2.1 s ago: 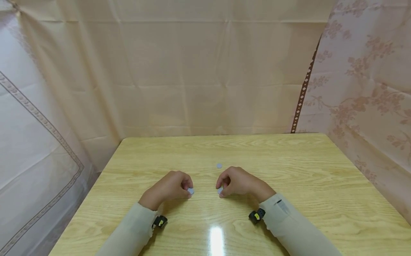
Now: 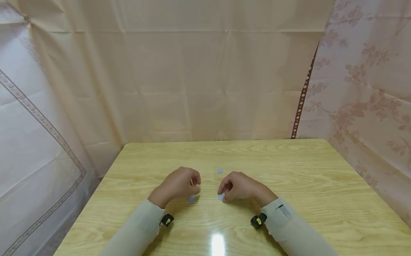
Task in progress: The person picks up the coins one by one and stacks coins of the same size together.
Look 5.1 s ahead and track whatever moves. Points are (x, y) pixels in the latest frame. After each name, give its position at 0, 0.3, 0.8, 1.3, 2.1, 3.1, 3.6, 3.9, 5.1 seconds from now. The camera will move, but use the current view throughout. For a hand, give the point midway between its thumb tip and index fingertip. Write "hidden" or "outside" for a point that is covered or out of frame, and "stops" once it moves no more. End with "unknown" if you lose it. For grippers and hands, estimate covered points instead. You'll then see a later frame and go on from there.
left hand: (199, 188) (204, 183) (212, 176) (219, 171) (222, 174) (221, 174) (222, 173) (222, 170) (215, 172)

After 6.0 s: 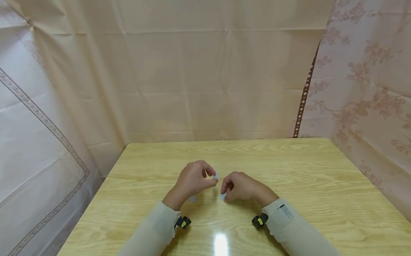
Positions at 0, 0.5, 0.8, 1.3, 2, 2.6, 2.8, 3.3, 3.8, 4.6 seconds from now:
silver coin: (216, 177) (218, 184) (220, 186) (220, 189) (220, 192) (221, 194) stops
left hand: (217, 179) (219, 185) (220, 189) (220, 191) (220, 195) (221, 197) stops

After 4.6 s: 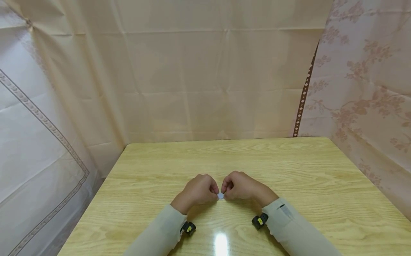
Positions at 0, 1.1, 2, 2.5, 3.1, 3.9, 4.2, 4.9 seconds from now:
right hand: (225, 195) (225, 196) (233, 185) (239, 184) (245, 185) (247, 189) (246, 192) (247, 196)

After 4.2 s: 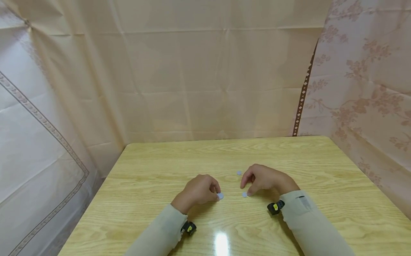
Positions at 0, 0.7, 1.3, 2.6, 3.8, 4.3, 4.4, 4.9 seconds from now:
left hand: (220, 197) (220, 197) (220, 198) (220, 198) (228, 168) (237, 160) (238, 163) (240, 170)
right hand: (246, 191) (247, 196) (246, 197) (247, 200) stops

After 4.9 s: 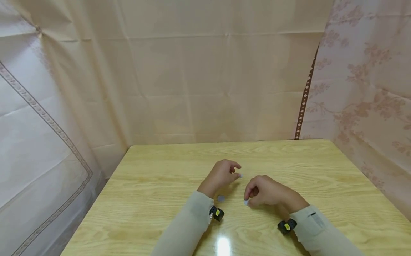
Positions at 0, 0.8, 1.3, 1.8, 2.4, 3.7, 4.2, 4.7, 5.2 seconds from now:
small silver coin: (240, 176) (240, 176) (240, 175) (240, 177) (239, 181) (238, 183) (238, 185) stops
left hand: (241, 172) (243, 179) (243, 177) (242, 182) (240, 184) (239, 185) (240, 188) stops

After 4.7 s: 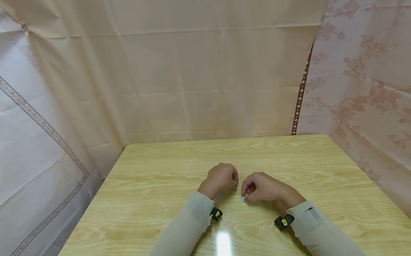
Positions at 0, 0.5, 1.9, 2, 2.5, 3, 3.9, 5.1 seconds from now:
small silver coin: (236, 183) (236, 185) (237, 185) (238, 185) (240, 187) (241, 190) (242, 194) (241, 198)
left hand: (237, 185) (238, 185) (239, 185) (240, 185) (241, 188) (242, 191) (241, 197) (241, 200)

